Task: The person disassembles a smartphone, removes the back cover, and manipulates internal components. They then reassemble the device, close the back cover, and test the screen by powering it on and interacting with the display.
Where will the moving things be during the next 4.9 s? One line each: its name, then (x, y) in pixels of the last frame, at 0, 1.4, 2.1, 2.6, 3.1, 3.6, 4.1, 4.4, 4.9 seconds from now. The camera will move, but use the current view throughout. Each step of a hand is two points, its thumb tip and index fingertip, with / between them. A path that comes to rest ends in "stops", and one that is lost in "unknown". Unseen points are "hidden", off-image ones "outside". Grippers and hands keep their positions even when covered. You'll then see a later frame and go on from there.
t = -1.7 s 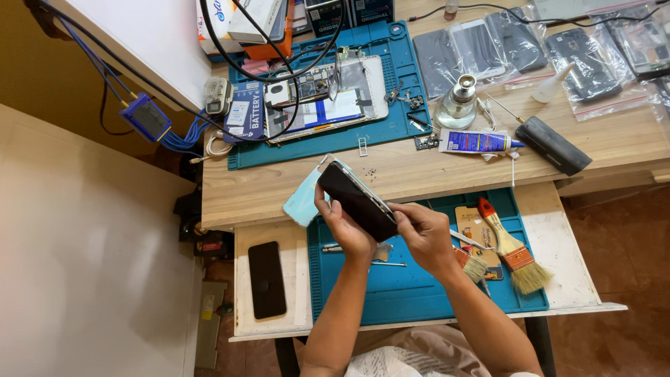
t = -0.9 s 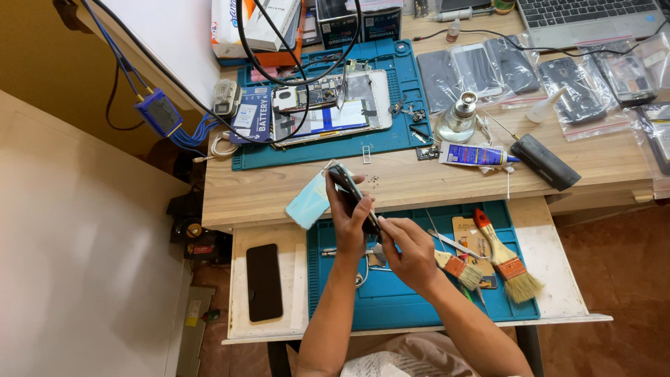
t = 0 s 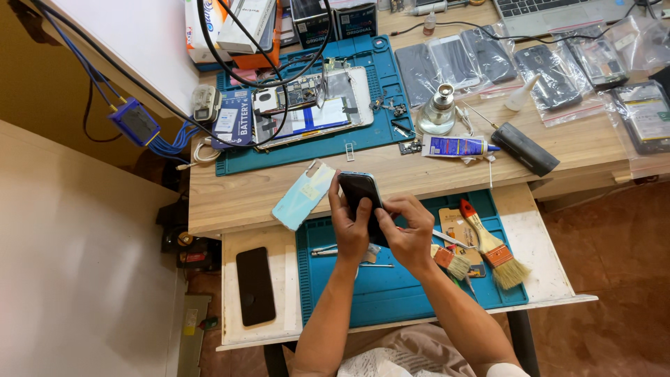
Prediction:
black-screen smartphone without back cover: (363, 206) (364, 206) (372, 225) (373, 224) (374, 225) (375, 224) (375, 221) (376, 224) (376, 219)
left hand: (369, 205)/(338, 177) (370, 206)/(358, 201) (363, 203)/(368, 203) (369, 206)/(373, 207) (366, 206)/(370, 208) (361, 202)/(367, 204) (348, 199)/(354, 200) (356, 199)/(361, 202) (345, 196)/(352, 198)
right hand: (380, 213)/(381, 208) (387, 206)/(383, 200) (383, 213)/(372, 213) (381, 216)/(378, 213) (377, 219)/(376, 212) (387, 217)/(383, 213) (391, 217)/(388, 208) (391, 215)/(387, 212) (397, 212)/(392, 206)

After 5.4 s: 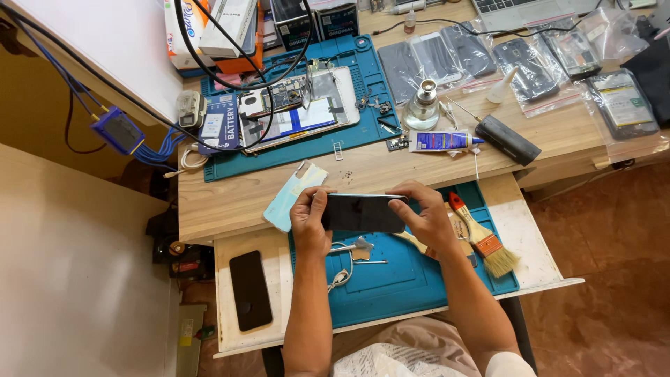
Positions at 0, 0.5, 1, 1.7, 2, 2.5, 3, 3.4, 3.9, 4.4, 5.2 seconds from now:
black-screen smartphone without back cover: (362, 213) (364, 216) (361, 212) (359, 200) (369, 201) (373, 194) (373, 237) (376, 233) (376, 243) (370, 222) (372, 232)
left hand: (322, 195)/(329, 197) (325, 198)/(332, 200) (318, 195)/(325, 197) (314, 196)/(320, 194) (311, 199)/(334, 188) (328, 202)/(326, 187) (369, 225)/(366, 199) (369, 216)/(367, 203) (383, 216)/(384, 202) (366, 220)/(369, 211) (369, 225)/(375, 223)
right hand: (392, 207)/(388, 197) (386, 207)/(382, 204) (395, 203)/(393, 195) (398, 197)/(398, 179) (412, 185)/(411, 169) (416, 183)/(415, 171) (380, 219)/(372, 201) (394, 215)/(394, 202) (386, 219)/(383, 205) (403, 203)/(403, 184) (389, 222)/(383, 219)

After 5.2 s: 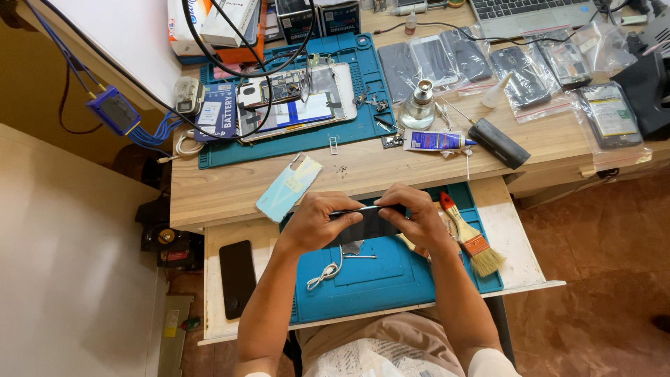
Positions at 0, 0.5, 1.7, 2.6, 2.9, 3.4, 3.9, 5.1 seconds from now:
black-screen smartphone without back cover: (364, 223) (371, 207) (368, 195) (347, 203) (352, 197) (348, 200) (341, 197) (330, 195)
left hand: (362, 216)/(368, 215) (346, 206)/(344, 192) (345, 189)/(321, 171) (335, 195)/(316, 170) (318, 210)/(329, 180) (310, 210)/(319, 177) (298, 212)/(313, 176) (284, 209)/(299, 174)
right hand: (382, 215)/(376, 211) (398, 199)/(394, 191) (382, 199)/(383, 192) (366, 208)/(377, 193) (369, 203)/(376, 193) (384, 201)/(370, 195) (371, 207)/(364, 190) (349, 236)/(358, 181)

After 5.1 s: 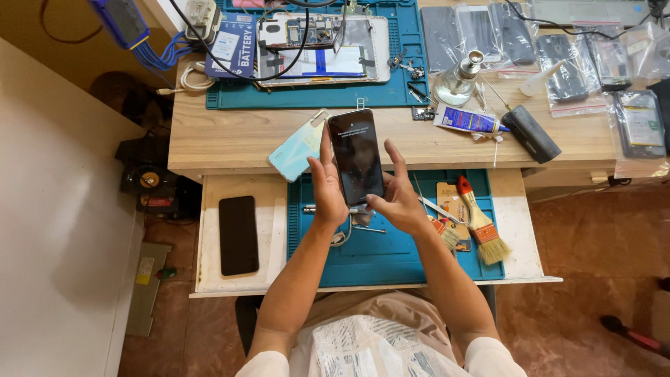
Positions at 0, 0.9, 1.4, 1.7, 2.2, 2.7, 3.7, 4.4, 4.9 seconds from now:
black-screen smartphone without back cover: (357, 158) (388, 164) (379, 161) stops
left hand: (308, 166)/(327, 130) (354, 171)/(382, 161) (346, 165)/(371, 151) (336, 159)/(367, 148) (332, 158)/(374, 145) (333, 157)/(368, 143) (341, 157)/(370, 152) (358, 160)/(374, 170) (356, 161)/(374, 168)
right hand: (369, 206)/(388, 148) (439, 177)/(414, 143) (416, 174)/(405, 142) (388, 194)/(401, 142) (386, 196)/(400, 143) (376, 207)/(398, 145) (392, 192)/(401, 142) (422, 178)/(404, 139) (420, 183)/(404, 141)

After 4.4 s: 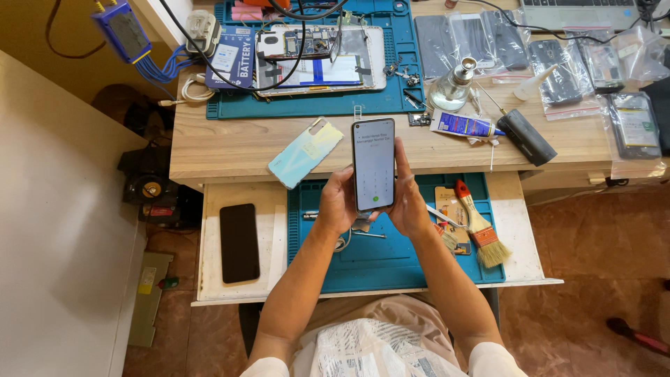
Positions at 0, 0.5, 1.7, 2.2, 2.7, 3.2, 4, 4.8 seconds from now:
black-screen smartphone without back cover: (374, 164) (373, 164) (375, 167) (377, 171) (364, 172) (363, 172) (364, 171) (394, 191)
left hand: (354, 166)/(370, 175) (353, 167)/(370, 174) (361, 175)/(376, 171) (367, 180)/(371, 162) (348, 162)/(374, 179) (343, 163)/(374, 167) (342, 164)/(374, 173) (386, 190)/(394, 185)
right hand: (417, 182)/(399, 145) (415, 187)/(400, 147) (430, 176)/(391, 146) (429, 171)/(382, 153) (415, 182)/(385, 152) (409, 186)/(385, 152) (411, 191)/(390, 151) (409, 179)/(423, 142)

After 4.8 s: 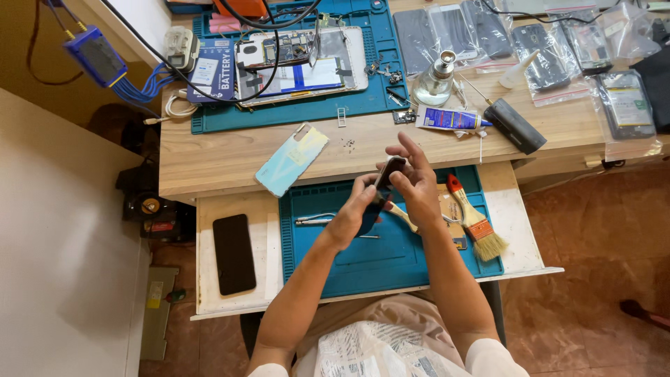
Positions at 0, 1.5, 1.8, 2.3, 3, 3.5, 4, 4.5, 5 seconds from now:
black-screen smartphone without back cover: (380, 193) (379, 193) (379, 195) (379, 196) (366, 185) stops
left hand: (372, 192)/(381, 185) (378, 203)/(376, 181) (379, 202)/(376, 181) (378, 201)/(380, 185) (376, 194)/(366, 182) stops
right hand: (393, 180)/(405, 140) (384, 178)/(387, 161) (384, 178)/(387, 159) (389, 175)/(390, 157) (387, 182)/(397, 161) (383, 184)/(392, 167) (382, 184)/(394, 163) stops

